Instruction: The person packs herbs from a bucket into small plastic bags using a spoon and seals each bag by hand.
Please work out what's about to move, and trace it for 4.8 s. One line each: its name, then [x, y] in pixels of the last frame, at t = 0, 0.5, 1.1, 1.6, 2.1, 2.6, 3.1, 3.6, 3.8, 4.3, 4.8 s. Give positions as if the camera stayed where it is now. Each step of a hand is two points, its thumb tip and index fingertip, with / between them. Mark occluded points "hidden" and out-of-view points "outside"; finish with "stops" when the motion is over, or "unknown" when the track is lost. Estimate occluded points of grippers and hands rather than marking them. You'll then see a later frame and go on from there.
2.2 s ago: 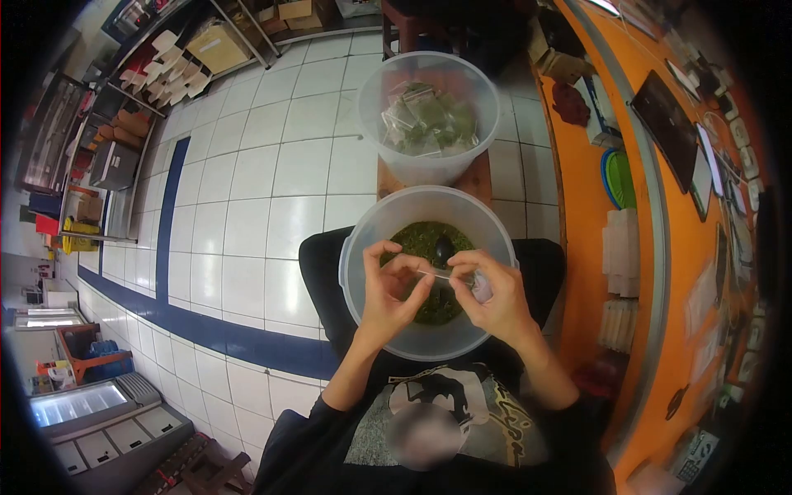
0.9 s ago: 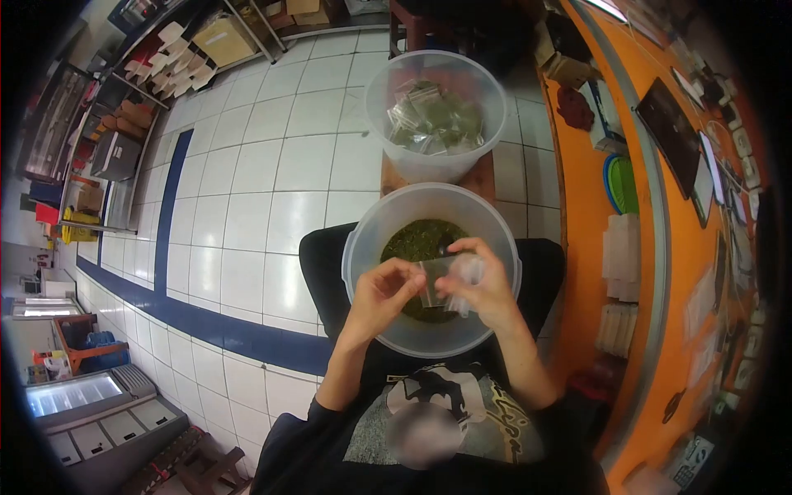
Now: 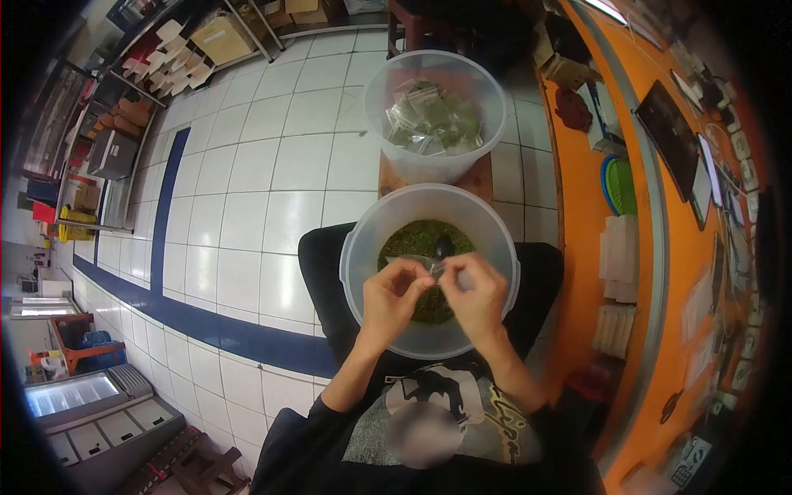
black spoon: [443, 254] [440, 253] [438, 252] [426, 252] [409, 254] [444, 224] [471, 211] hidden hidden hidden hidden
bunch of empty plastic bags: [465, 281] hidden hidden hidden hidden [488, 236] [518, 237] [499, 265] [468, 284] [479, 290] [481, 290]
small clear zip bag: [418, 266] [420, 266] [347, 271] [353, 271] [341, 275] [352, 274] [403, 271] [406, 263] [419, 271] [435, 279] [442, 282]
left hand: [432, 279]/[426, 275] [429, 278]/[417, 245] [361, 256]/[343, 237] [364, 262]/[350, 249] [354, 275]/[337, 264] [364, 270]/[349, 261] [420, 278]/[399, 240] [427, 270]/[402, 229] [436, 277]/[416, 236] [425, 280]/[408, 255] [428, 274]/[401, 255]
right hand: [448, 267]/[452, 261] [438, 275]/[431, 270] [437, 283]/[433, 283] [425, 285]/[425, 281] [409, 254]/[415, 256] [467, 198]/[465, 206] [508, 180]/[501, 187] [480, 261]/[482, 216] [446, 281]/[435, 236] [457, 287]/[457, 280] [463, 283]/[459, 266]

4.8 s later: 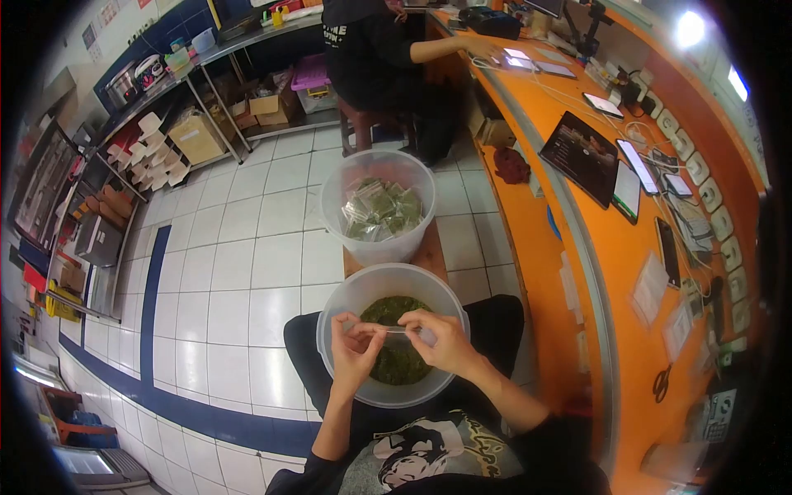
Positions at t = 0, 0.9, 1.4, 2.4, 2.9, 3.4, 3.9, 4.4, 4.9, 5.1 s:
bunch of empty plastic bags: [426, 337] [405, 312] [394, 333] [407, 324] [409, 317] [417, 312] [401, 324] [384, 337] stops
small clear zip bag: hidden hidden hidden [379, 326] [380, 323] [380, 317] [364, 322] [354, 319] [350, 311] [351, 311]
left hand: [383, 333]/[359, 322] [363, 322]/[352, 303] [379, 332]/[380, 325] [364, 322]/[365, 313] [371, 326]/[363, 311] [363, 322]/[359, 319] [366, 324]/[362, 323] stops
right hand: [411, 334]/[403, 320] [388, 310]/[389, 277] [378, 342]/[381, 320] [389, 317]/[390, 304] [391, 317]/[392, 307] [392, 311]/[397, 301] [381, 323]/[372, 316] [361, 344]/[368, 326] [366, 334]/[366, 317] [370, 331]/[367, 315]

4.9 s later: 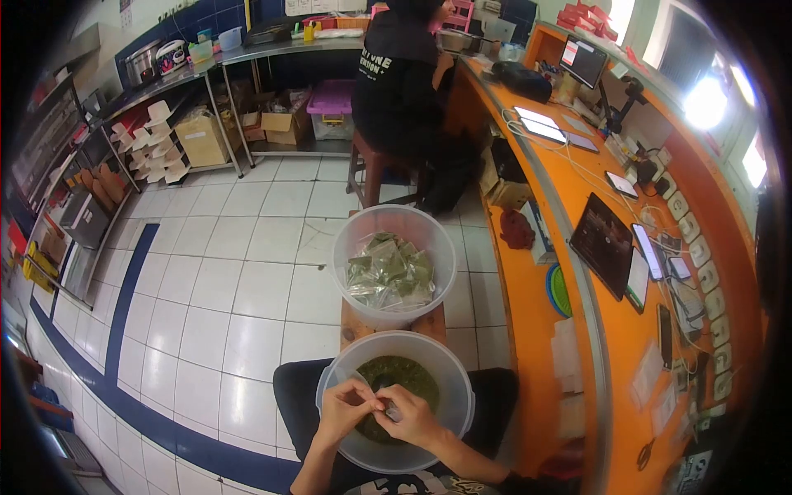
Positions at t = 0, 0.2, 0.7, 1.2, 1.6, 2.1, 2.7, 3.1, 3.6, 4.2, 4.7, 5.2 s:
black spoon: [381, 382] [381, 382] hidden hidden hidden hidden hidden [369, 408] [347, 391] [381, 365] [428, 365] [429, 380]
bunch of empty plastic bags: [394, 413] [397, 412] [404, 402] [402, 407] [401, 411] hidden hidden hidden hidden [399, 371] [456, 370] [467, 397]
small clear zip bag: [361, 387] [363, 387] [375, 387] [379, 399] [376, 400] [379, 398] [383, 407] [290, 409] [263, 413] [276, 414] [345, 414] [379, 401]
left hand: [381, 401]/[373, 396] [381, 402]/[373, 395] [385, 399]/[382, 395] [375, 402]/[369, 389] [374, 407]/[371, 386] [392, 427]/[399, 396] [396, 414]/[387, 389] [280, 406]/[269, 379] [241, 415]/[252, 389] [271, 416]/[263, 398] [360, 419]/[343, 399] [397, 407]/[373, 371]
right hand: [376, 411]/[379, 396] [381, 409]/[381, 395] [390, 396]/[392, 387] [394, 402]/[396, 395] [394, 407]/[392, 400] [400, 413]/[394, 409] [406, 399]/[400, 395] [373, 395]/[368, 393] [352, 391]/[340, 387] [375, 370]/[378, 368] [430, 360]/[434, 355] [433, 383]/[439, 376]

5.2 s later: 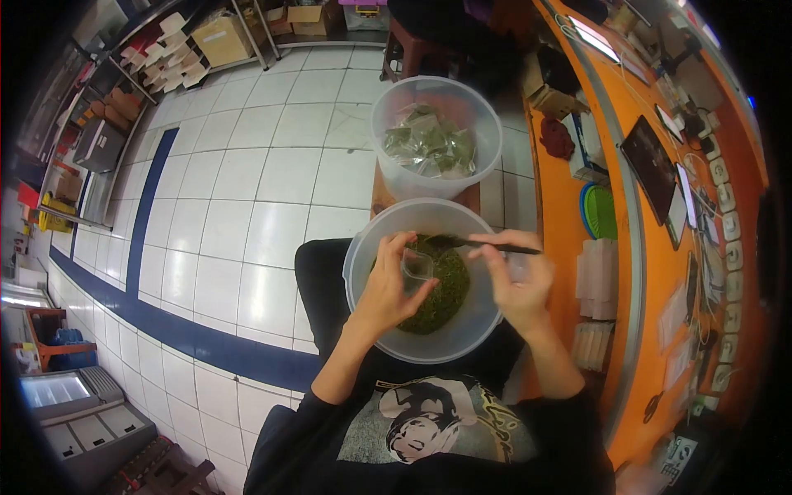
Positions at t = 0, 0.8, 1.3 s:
black spoon: [478, 244] [424, 253] [424, 253]
bunch of empty plastic bags: [520, 270] [492, 286] [469, 280]
small clear zip bag: [416, 270] [439, 280] [431, 276]
left hand: [433, 281]/[413, 232] [423, 278]/[406, 253] [431, 276]/[415, 252]
right hand: [483, 248]/[491, 239] [464, 280]/[461, 269] [447, 274]/[446, 259]

